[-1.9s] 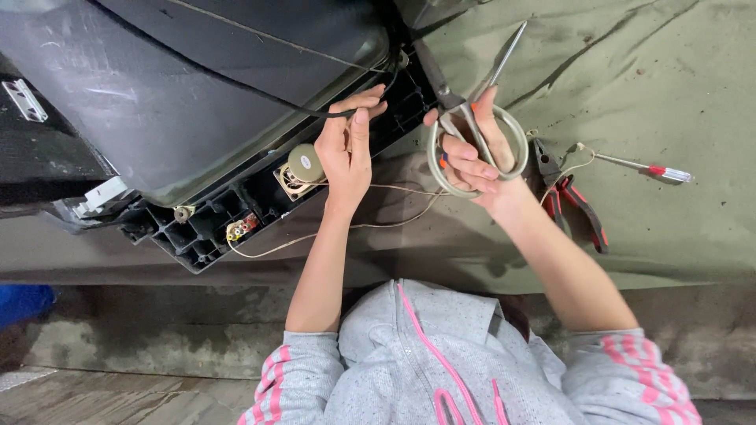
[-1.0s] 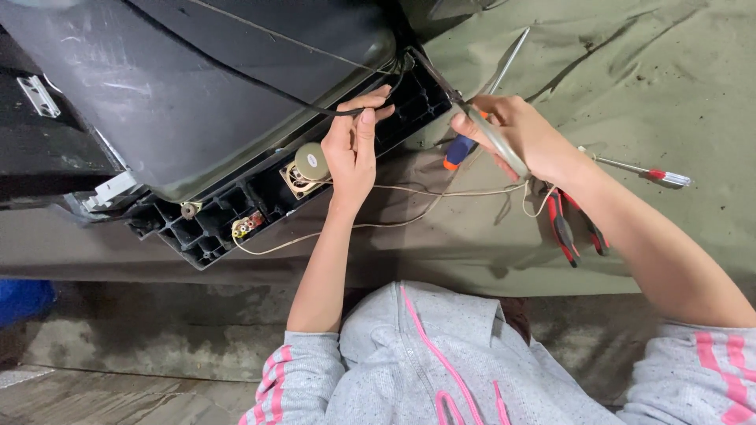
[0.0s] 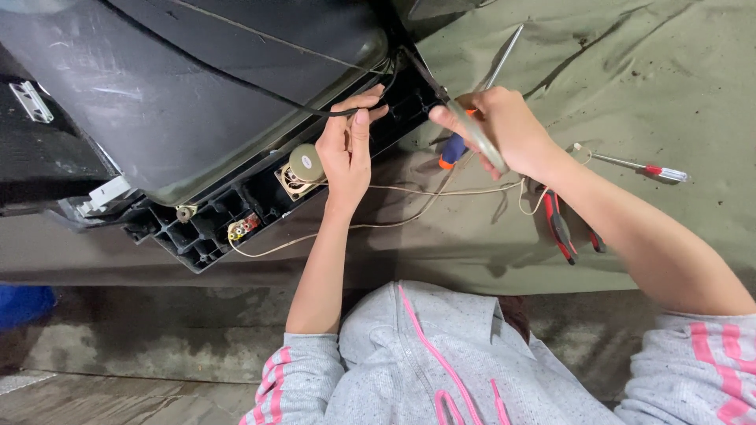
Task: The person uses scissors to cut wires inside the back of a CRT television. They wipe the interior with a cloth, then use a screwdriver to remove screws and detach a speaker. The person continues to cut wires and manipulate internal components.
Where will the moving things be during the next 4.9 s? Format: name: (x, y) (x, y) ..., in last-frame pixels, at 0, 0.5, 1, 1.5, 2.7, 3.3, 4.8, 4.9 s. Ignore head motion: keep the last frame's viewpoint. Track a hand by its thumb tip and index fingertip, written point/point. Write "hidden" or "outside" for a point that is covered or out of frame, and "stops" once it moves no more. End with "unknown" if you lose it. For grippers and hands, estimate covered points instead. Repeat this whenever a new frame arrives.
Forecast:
large scissors with grey handles: (452, 109) (459, 113) (452, 133) (468, 124) (443, 114) (452, 102) stops
thick black cable: (248, 84) (247, 81) (241, 84) (294, 44) (252, 77) stops
left hand: (358, 111)/(376, 100) (359, 111)/(378, 98) (363, 115)/(377, 103) (376, 71)/(384, 66) (371, 115)/(385, 107) stops
right hand: (429, 112)/(453, 136) (476, 76)/(458, 138) (484, 110)/(425, 144) (447, 104)/(450, 147) (419, 118)/(447, 129) (430, 113)/(459, 111) (440, 112)/(469, 108) (441, 106)/(463, 112)

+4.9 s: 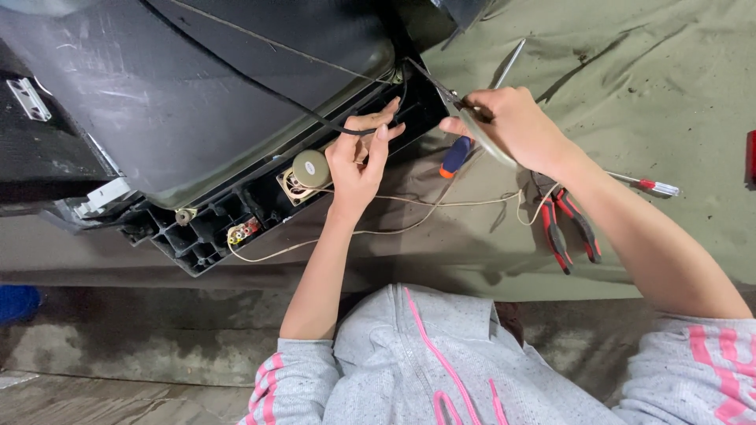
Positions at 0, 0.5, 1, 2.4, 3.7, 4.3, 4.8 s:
large scissors with grey handles: (459, 111) (457, 123) (438, 139) (454, 122) (457, 127) (457, 137) (459, 121)
left hand: (380, 129)/(392, 121) (379, 128)/(388, 120) (377, 129)/(388, 120) (363, 127)/(377, 119) stops
right hand: (446, 118)/(466, 124) (472, 76)/(470, 155) (458, 123)/(408, 149) (432, 135)/(464, 142) (443, 128)/(455, 138) (460, 96)/(460, 171) (438, 124)/(459, 143)

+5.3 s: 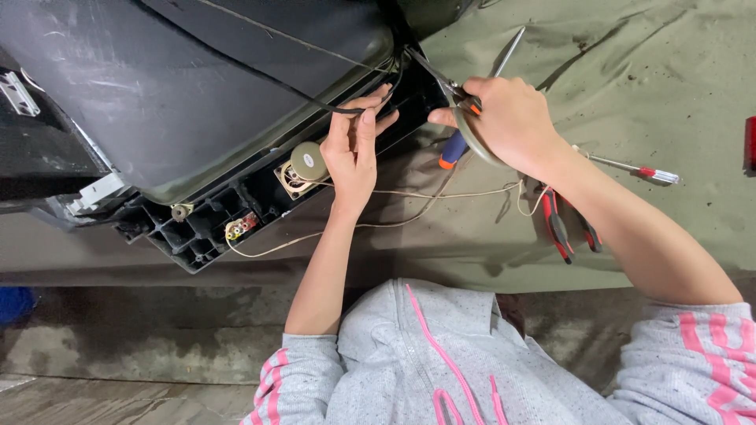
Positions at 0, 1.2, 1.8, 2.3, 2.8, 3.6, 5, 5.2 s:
large scissors with grey handles: (455, 104) (458, 114) (466, 133) (455, 124) (455, 130) (447, 153) (486, 110) (467, 80)
thick black cable: (257, 72) (252, 70) (232, 78) (330, 18) (248, 6) outside (129, 54) (129, 54)
left hand: (367, 115)/(377, 104) (366, 113)/(376, 102) (360, 115)/(377, 110) (404, 43)/(392, 47) unknown
right hand: (428, 114)/(478, 123) (460, 78)/(439, 136) (452, 122)/(450, 151) (436, 137)/(478, 144) (453, 116)/(436, 152) (435, 161)/(417, 188) (466, 119)/(491, 93) (426, 96)/(446, 75)

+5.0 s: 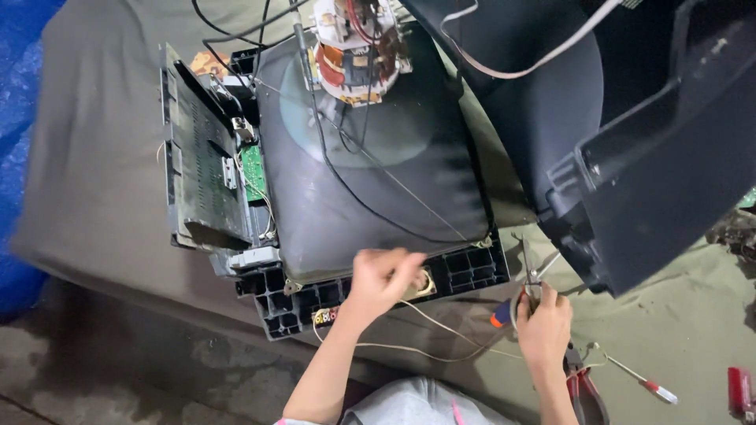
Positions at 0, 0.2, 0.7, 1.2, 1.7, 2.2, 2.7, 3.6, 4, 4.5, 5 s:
large scissors with grey handles: (532, 290) (528, 269) (539, 297) (539, 297) (539, 297) (539, 297) (539, 297) (552, 306) (517, 297) (513, 288) (577, 313)
thick black cable: (366, 207) (366, 207) (353, 201) (408, 171) (384, 197) (399, 165) (385, 179) (379, 200) stops
screwdriver with blue and orange handle: (506, 312) (506, 312) (506, 312) (506, 312) (506, 312) (506, 312) (506, 312) (506, 312) (506, 312) (528, 293) (573, 311)
left hand: (418, 256)/(420, 282) (321, 215)/(330, 209) (307, 209)/(312, 198) (306, 192)/(330, 180) (327, 203)/(346, 194) (336, 207)/(354, 199) (338, 207)/(355, 201) (378, 214)/(376, 216) (379, 213)/(386, 225) (377, 216)/(382, 224) (493, 338)/(499, 327)
right hand: (526, 297)/(546, 286) (509, 277)/(525, 268) (445, 232)/(448, 228) (450, 184)/(452, 181) (489, 173)/(483, 163) (499, 160)/(507, 147) (469, 205)/(472, 205) (513, 275)/(518, 270) (518, 296)/(546, 290) (505, 300)/(536, 293) (562, 319)/(569, 303)

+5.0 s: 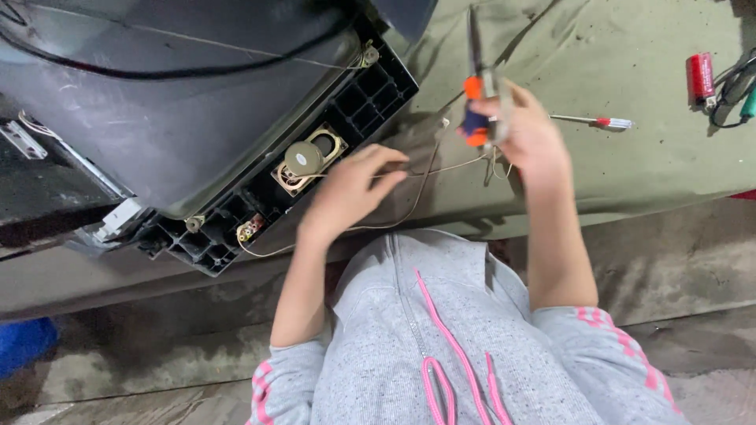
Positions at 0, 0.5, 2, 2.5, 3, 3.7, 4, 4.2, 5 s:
large scissors with grey handles: (489, 94) (562, 131) hidden (624, 95) stops
opened CRT television: (189, 94) (189, 94) (189, 94) (180, 78) (191, 89) (209, 92) (205, 76) (200, 69) (197, 75)
screwdriver with blue and orange handle: (475, 97) (567, 139) hidden hidden (591, 139) stops
beige wires with white connectors: (413, 195) (428, 167) (179, 232) (2, 329) outside (95, 269) (106, 264) (85, 266) (96, 269)
left hand: (401, 176)/(405, 159) (418, 173)/(415, 169) (157, 258)/(184, 240) outside outside outside (29, 235)/outside (13, 235)/outside (3, 230)/outside
right hand: (473, 111)/(480, 86) (548, 158)/(568, 126) (611, 91)/(620, 81) (314, 143)/(323, 89) (338, 144)/(349, 130) (285, 189)/(290, 169) (300, 165)/(290, 167) (292, 166)/(297, 166) (284, 157)/(266, 149)

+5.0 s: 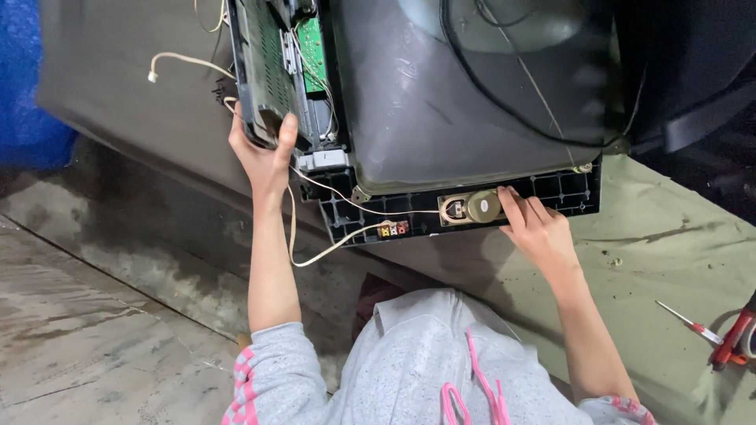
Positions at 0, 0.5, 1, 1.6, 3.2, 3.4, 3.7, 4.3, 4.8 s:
opened CRT television: (437, 89) (473, 110) (495, 114) (503, 149) (516, 151) (520, 132) (508, 126) (489, 109) (452, 104)
beige wires with white connectors: (291, 177) (343, 219) (392, 239) (352, 226) (452, 167) (404, 142) (358, 119) stops
left hand: (301, 115)/(258, 86) (354, 162)/(326, 153) (404, 191)/(372, 188) (377, 224)/(356, 200) (493, 131)/(528, 145) unknown
right hand: (507, 207)/(503, 193) (562, 210)/(551, 196) (608, 211)/(592, 190) (596, 230)/(608, 196) (591, 233)/(577, 245) (596, 236)/(575, 257) (600, 223)/(579, 229) (630, 210)/(624, 211) (730, 163)/outside

